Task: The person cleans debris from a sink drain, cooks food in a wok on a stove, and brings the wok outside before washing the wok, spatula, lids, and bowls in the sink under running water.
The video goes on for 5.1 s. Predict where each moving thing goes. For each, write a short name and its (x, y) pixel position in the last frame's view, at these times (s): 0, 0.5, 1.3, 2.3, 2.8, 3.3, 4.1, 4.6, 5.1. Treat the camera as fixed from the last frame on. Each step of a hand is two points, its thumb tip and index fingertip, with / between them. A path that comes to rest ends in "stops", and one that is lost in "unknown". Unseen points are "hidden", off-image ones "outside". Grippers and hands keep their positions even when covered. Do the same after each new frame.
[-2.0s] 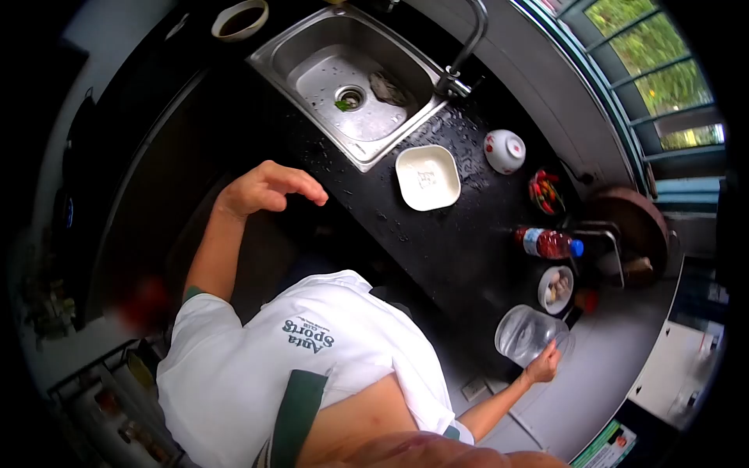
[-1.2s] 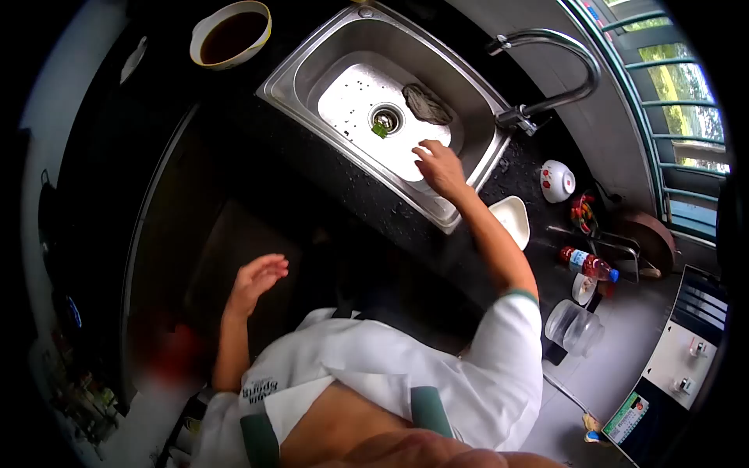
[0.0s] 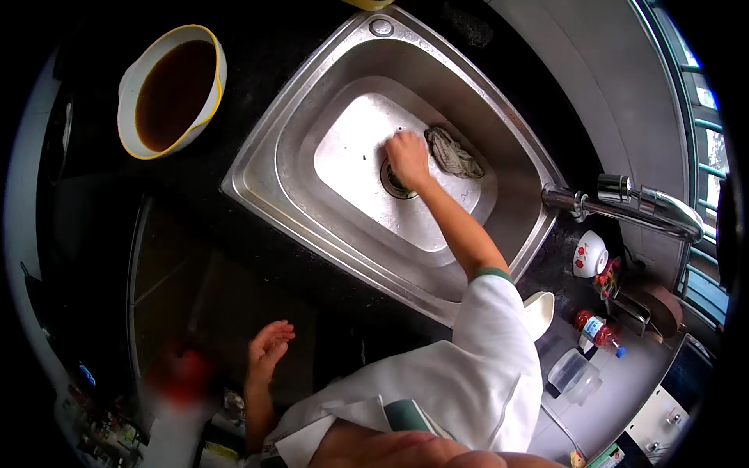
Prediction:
perforated metal drain strainer: (397, 180) (397, 180) (397, 180) (414, 179) (398, 284) (60, 366) (33, 303) (33, 295) hidden
green vegetable scraps: (397, 187) (397, 187) (397, 187) (419, 175) (397, 219) (58, 316) (50, 316) stops
left hand: (287, 345)/(284, 322) (290, 331)/(288, 306) (292, 341)/(292, 317) (385, 215)/(387, 194) (369, 276)/(365, 257) (89, 372)/(67, 357) (78, 408)/(70, 404) (74, 403)/(67, 401) unknown
right hand: (392, 150)/(393, 145) (357, 163)/(355, 159) (373, 179)/(372, 169) (414, 198)/(413, 197) (485, 259)/(488, 260) (44, 313)/(54, 333) (36, 300)/(27, 297) (41, 293)/(33, 286) unknown

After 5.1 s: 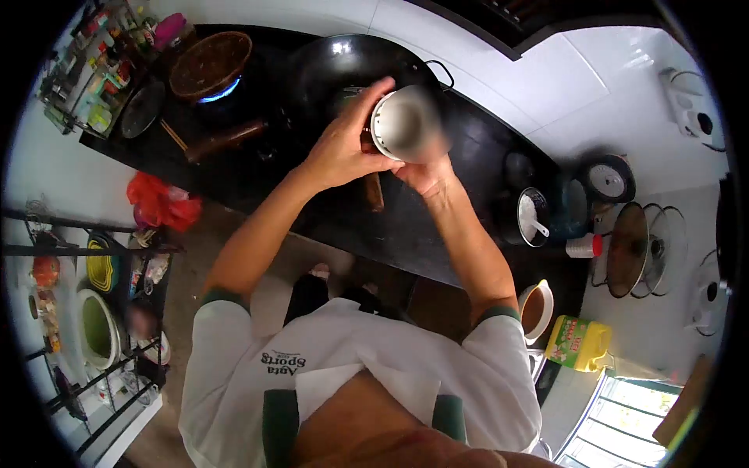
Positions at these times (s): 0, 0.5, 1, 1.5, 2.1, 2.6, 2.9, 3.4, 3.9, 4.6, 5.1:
perforated metal drain strainer: (404, 124) (370, 108) (362, 105) (290, 93) (276, 85) (511, 265) (535, 368) (508, 401) (512, 390) (525, 397) (525, 398)
gray dishcloth: (491, 391) (491, 391) (491, 391) (491, 391) (491, 391) (491, 391) (491, 391) (491, 391) (494, 388) (526, 404) (526, 409)
left hand: (401, 163)/(392, 85) (372, 140)/(367, 75) (366, 132)/(371, 76) (306, 119)/(275, 63) (248, 74)/(294, 76) (496, 284)/(501, 223) (547, 355)/(542, 370) (516, 392)/(509, 398) (518, 381)/(510, 389) (532, 391)/(525, 396) (525, 402)/(530, 390)
right hand: (426, 101)/(387, 101) (414, 89)/(415, 90) (365, 117)/(369, 112) (438, 67)/(430, 70) (399, 105)/(397, 93) (509, 286)/(536, 231) (537, 389)/(541, 376) (481, 414)/(489, 410) (487, 389)/(492, 386) (515, 402)/(523, 400) (521, 404)/(523, 400)

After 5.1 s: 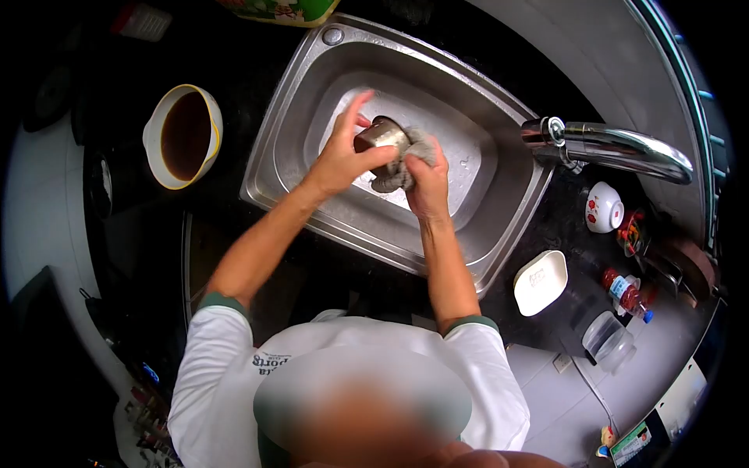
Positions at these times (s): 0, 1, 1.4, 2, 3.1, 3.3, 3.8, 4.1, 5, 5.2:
perforated metal drain strainer: (382, 142) (389, 119) (319, 147) (304, 182) (277, 206) (301, 194) (391, 155) (425, 148) (424, 149) (383, 132)
gray dishcloth: (407, 159) (428, 104) (409, 171) (431, 148) (460, 128) (435, 212) (435, 211) (435, 211) (435, 211) (427, 213)
left hand: (392, 148)/(379, 109) (404, 139)/(388, 116) (317, 142)/(316, 138) (286, 176)/(288, 171) (253, 209)/(261, 201) (280, 208)/(291, 189) (374, 165)/(383, 161) (412, 141)/(424, 143) (422, 164)/(425, 158) (386, 153)/(390, 147)
right hand: (402, 154)/(403, 137) (422, 105)/(425, 109) (417, 150)/(414, 153) (403, 158)/(407, 159) (462, 138)/(464, 132) (431, 207)/(435, 202) (599, 165)/(604, 161) (596, 146)/(586, 146) (449, 191)/(454, 174) (421, 206)/(421, 194)

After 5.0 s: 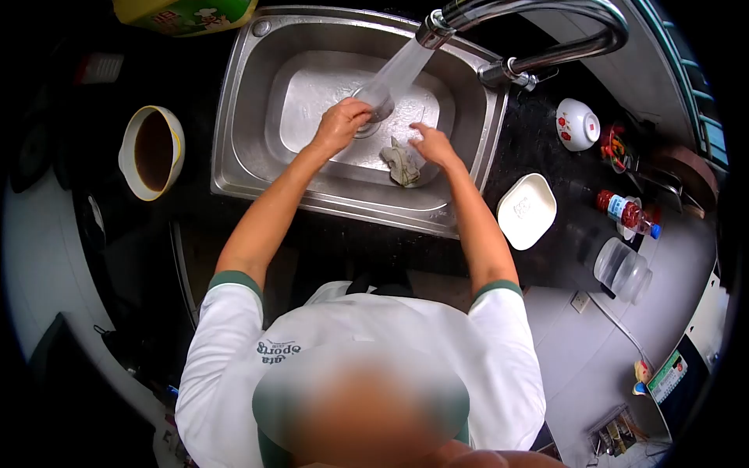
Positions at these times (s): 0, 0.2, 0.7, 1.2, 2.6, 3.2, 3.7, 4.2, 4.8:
perforated metal drain strainer: (373, 105) (331, 101) (341, 115) (368, 114) (353, 120) stops
gray dishcloth: (400, 163) (393, 167) (391, 112) (385, 88) (364, 123) (355, 180) (332, 130) (261, 103) (194, 84)
left hand: (368, 116)/(370, 111) (332, 116)/(335, 110) (331, 131)/(337, 127) (354, 96)/(369, 101) (379, 141)/(373, 137) (355, 162)/(382, 176) (352, 149)/(352, 141) (294, 157)/(262, 128) (143, 209)/(152, 199)
right hand: (409, 140)/(411, 124) (387, 163)/(386, 152) (394, 97)/(394, 96) (384, 89)/(384, 79) (546, 78)/(548, 73) (367, 146)/(357, 106) (313, 115)/(321, 112) (207, 58)/(219, 48) (174, 153)/(180, 141)

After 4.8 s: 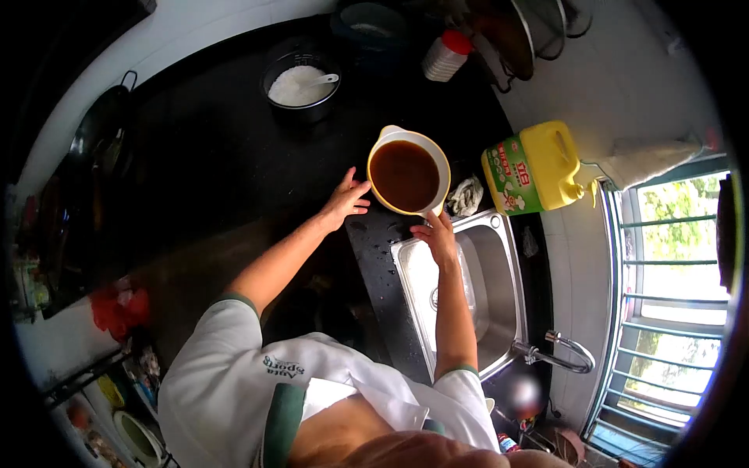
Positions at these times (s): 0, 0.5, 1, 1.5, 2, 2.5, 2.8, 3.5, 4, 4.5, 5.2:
yellow-rimmed white bowl of brown broth: (407, 172) (405, 171) (361, 170) (258, 153) (221, 128) stops
black rice pot with white paddle: (301, 84) (301, 84) (301, 84) (301, 84) (301, 84) (301, 84) (302, 85) (381, 102) (387, 101) stops
glass lid with black knob: hidden hidden hidden (51, 267) (51, 267) (51, 267) (51, 267) (51, 267) (51, 267) (55, 263) (38, 286)
left hand: (368, 181)/(355, 171) (377, 184)/(372, 167) (333, 195)/(325, 178) (232, 178)/(227, 166) (199, 152)/(197, 144) (190, 145)/(187, 144) (235, 103)/(232, 91) (350, 103)/(351, 95) (143, 300)/(145, 298) (54, 263)/(50, 265) (32, 285)/(32, 287)
right hand: (432, 212)/(430, 205) (429, 203)/(426, 197) (394, 198)/(390, 190) (291, 176)/(290, 165) (247, 143)/(249, 135) (325, 99)/(342, 104) (330, 94)/(338, 92) (416, 119)/(421, 117) (376, 93)/(370, 107) (269, 129)/(279, 136) (238, 206)/(246, 210)

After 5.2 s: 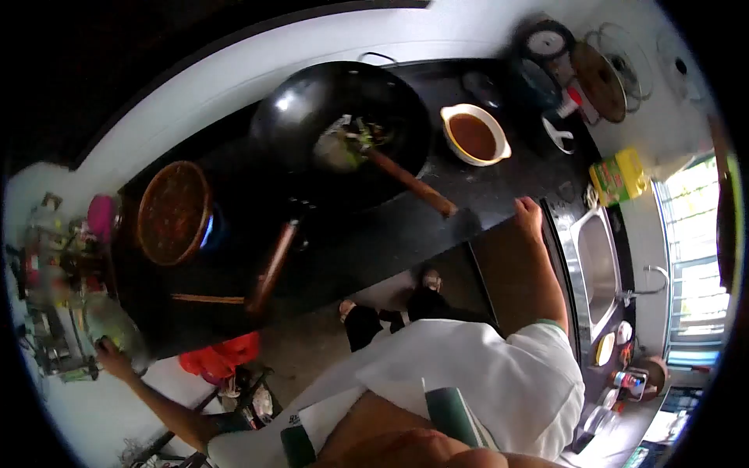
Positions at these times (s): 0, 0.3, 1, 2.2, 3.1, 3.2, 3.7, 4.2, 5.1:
yellow-rimmed white bowl of brown broth: (474, 135) (474, 135) (474, 135) (463, 138) (458, 142) stops
glass lid with black knob: (115, 335) (107, 226) (482, 129) (454, 135) (495, 117) (497, 118) (477, 147) (476, 156) (481, 151)
small black lid: (481, 89) (481, 89) (481, 89) (481, 89) (482, 88) (479, 90) (482, 87) (473, 132) (473, 133)
left hand: (104, 335)/(102, 337) (76, 240)/(59, 209) (490, 124)/(482, 115) (434, 98)/(434, 114) (491, 116)/(488, 107) (491, 120)/(488, 111) (466, 151)/(462, 145) (463, 162)/(458, 155) (465, 154)/(462, 149)
right hand: (516, 200)/(517, 203) (531, 179)/(529, 181) (562, 210)/(559, 210) (513, 134)/(502, 141) (494, 87)/(498, 80) (486, 82)/(491, 74) (489, 76)/(489, 73) (481, 125)/(478, 117) (479, 127)/(477, 117)

